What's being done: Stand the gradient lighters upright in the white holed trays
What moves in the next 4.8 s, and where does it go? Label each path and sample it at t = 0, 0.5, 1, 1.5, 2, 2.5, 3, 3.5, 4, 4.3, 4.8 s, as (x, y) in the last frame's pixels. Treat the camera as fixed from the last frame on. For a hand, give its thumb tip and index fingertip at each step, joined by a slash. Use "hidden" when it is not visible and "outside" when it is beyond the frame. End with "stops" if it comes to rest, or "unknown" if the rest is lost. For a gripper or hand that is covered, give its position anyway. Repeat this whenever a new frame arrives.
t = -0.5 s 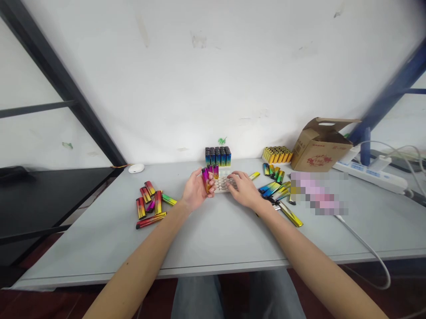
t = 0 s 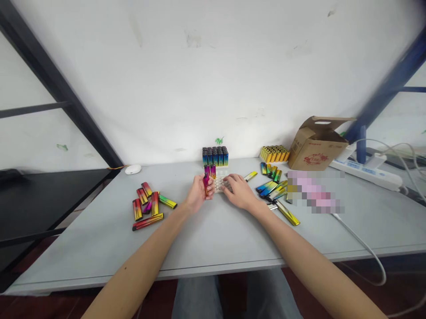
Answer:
purple-gold gradient lighter: (207, 185) (210, 185) (210, 186) (208, 186) (212, 191) (233, 163) (221, 172) stops
purple-gold gradient lighter: (147, 207) (147, 207) (147, 207) (147, 207) (147, 207) (147, 207) (147, 207) hidden hidden hidden (184, 182)
red-gold gradient lighter: (155, 203) (155, 203) (155, 203) (155, 203) (155, 203) (155, 203) (155, 203) (165, 195) (174, 189) (185, 182) (188, 188)
red-gold gradient lighter: (146, 189) (146, 189) (146, 189) (146, 189) (146, 189) (146, 189) (146, 189) (146, 189) (167, 178) (178, 173) (178, 171)
red-gold gradient lighter: (142, 196) (142, 196) (142, 196) (142, 196) (142, 196) (142, 196) (142, 196) (152, 188) (162, 181) (173, 176) (175, 176)
red-gold gradient lighter: (137, 209) (137, 209) (137, 209) (137, 209) (137, 209) (137, 209) (137, 209) (136, 201) (159, 190) (170, 185) hidden
green-gold gradient lighter: (168, 202) (168, 202) (168, 202) (168, 202) (168, 202) (168, 202) (168, 202) (168, 200) (183, 194) (194, 187) (195, 186)
left hand: (206, 175)/(209, 184) (211, 178)/(211, 184) (210, 178)/(212, 185) (205, 175)/(211, 185) (202, 172)/(220, 194) (199, 170)/(207, 177) (202, 182)/(197, 179) (175, 193)/(163, 183) (188, 195)/(180, 186) (199, 187)/(191, 181) (189, 184)/(189, 176)
right hand: (223, 186)/(223, 182) (222, 186)/(223, 182) (223, 187)/(223, 181) (224, 188)/(223, 180) (217, 186)/(213, 181) (234, 162)/(234, 159) (223, 170)/(222, 167) (223, 171)/(220, 167) (223, 171)/(220, 168) (223, 174)/(218, 168) (225, 181)/(224, 170)

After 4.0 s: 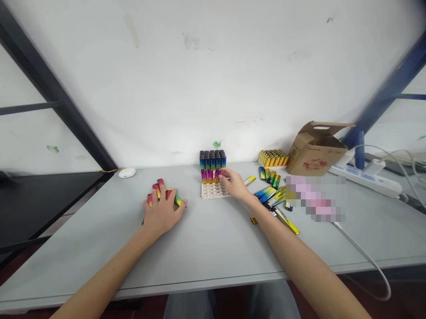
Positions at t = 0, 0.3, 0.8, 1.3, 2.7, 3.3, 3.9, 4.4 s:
purple-gold gradient lighter: hidden hidden (179, 188) (175, 190) (194, 185) (205, 188) (202, 188) (197, 185)
red-gold gradient lighter: (168, 194) (181, 186) (183, 194) stops
red-gold gradient lighter: (161, 183) (173, 179) (173, 176) (176, 178) stops
red-gold gradient lighter: (156, 187) (168, 181) stops
red-gold gradient lighter: (152, 196) (164, 190) hidden hidden (164, 193) stops
green-gold gradient lighter: (178, 200) (190, 193) stops
left hand: (184, 201)/(176, 191) (196, 193)/(188, 186) (185, 189)/(185, 181) (178, 192)/(174, 192) (189, 173)/(197, 182) (203, 178)/(215, 182) (204, 182)/(210, 186) (195, 178)/(200, 184)
right hand: (221, 176)/(217, 173) (221, 179)/(216, 172) (222, 186)/(221, 174) (223, 188)/(221, 180) (219, 188)/(221, 175) stops

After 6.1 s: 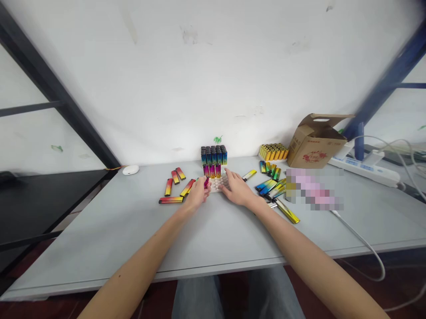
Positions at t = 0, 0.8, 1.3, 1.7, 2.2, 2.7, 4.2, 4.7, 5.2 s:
purple-gold gradient lighter: (206, 184) (207, 185) (207, 186) (210, 189) (214, 184) (230, 165) (224, 171) stops
left hand: (207, 179)/(207, 188) (209, 180)/(209, 187) (208, 174)/(212, 186) (197, 170)/(215, 192) (202, 171)/(218, 185) (208, 177)/(211, 183) (223, 200)/(224, 187) stops
right hand: (221, 186)/(224, 169) (221, 186)/(224, 169) (222, 183)/(224, 169) (218, 176)/(214, 176) (217, 178)/(215, 175) (231, 164)/(231, 162) (241, 181)/(244, 177) (238, 182)/(242, 177) (244, 179)/(249, 176)

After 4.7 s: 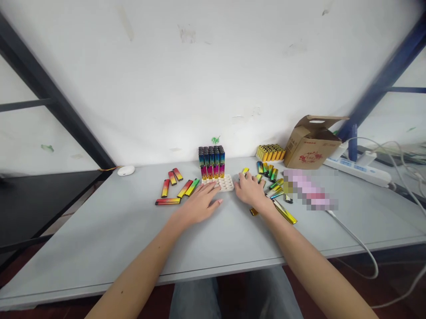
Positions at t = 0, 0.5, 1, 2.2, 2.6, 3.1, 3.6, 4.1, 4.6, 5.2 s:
right hand: (236, 182)/(240, 177) (242, 179)/(247, 176) (241, 186)/(248, 176) (243, 176)/(241, 174) (242, 177)/(241, 174) (266, 148)/(256, 153) (259, 153)/(251, 160) (270, 152)/(263, 155) (251, 171)/(254, 170) (247, 176)/(242, 173)

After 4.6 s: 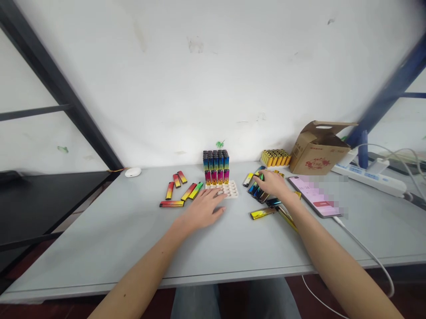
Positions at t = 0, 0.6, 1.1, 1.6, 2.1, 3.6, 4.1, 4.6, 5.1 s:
red-gold gradient lighter: (188, 191) (188, 191) (188, 191) (188, 191) hidden (196, 183) (202, 186) (216, 192) (217, 196)
left hand: (224, 208)/(228, 197) (224, 208)/(228, 197) (220, 197)/(221, 192) (226, 205)/(227, 196) (212, 190)/(212, 190) (197, 184)/(199, 182) (205, 188)/(207, 184) (224, 194)/(223, 190) (220, 187)/(225, 193)
right hand: (255, 176)/(258, 175) (251, 181)/(245, 178) (247, 184)/(240, 183) (243, 185)/(239, 182) (241, 189)/(238, 182) (241, 186)/(237, 183) (254, 169)/(249, 173) (248, 176)/(242, 177) (242, 185)/(238, 183)

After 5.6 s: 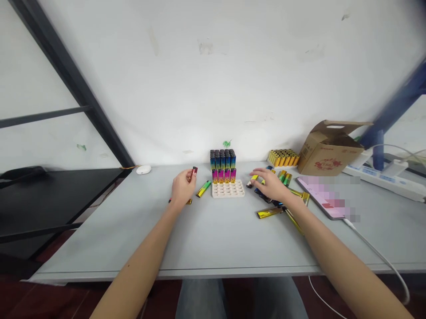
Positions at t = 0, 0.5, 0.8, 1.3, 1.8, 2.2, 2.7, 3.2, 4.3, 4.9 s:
red-gold gradient lighter: (193, 175) (201, 180) (201, 180) (202, 183) (201, 183) (201, 184) hidden hidden hidden hidden
blue-gold gradient lighter: (261, 186) (261, 186) (261, 186) (261, 186) (261, 186) (259, 187) (256, 189) (267, 170) (252, 170) (255, 172)
left hand: (195, 174)/(195, 173) (202, 180)/(204, 181) (201, 180)/(204, 181) (197, 182)/(201, 182) (204, 183)/(205, 183) (203, 183)/(205, 184) (203, 182)/(204, 185) (202, 181)/(202, 184) (206, 182)/(207, 186) (207, 183)/(209, 187)
right hand: (253, 179)/(249, 176) (270, 167)/(267, 166) (266, 172)/(264, 170) (268, 174)/(263, 173) (263, 177)/(256, 176) (263, 191)/(255, 188) (258, 193)/(250, 190) (262, 167)/(260, 167) (253, 157)/(254, 176) (258, 161)/(251, 167)

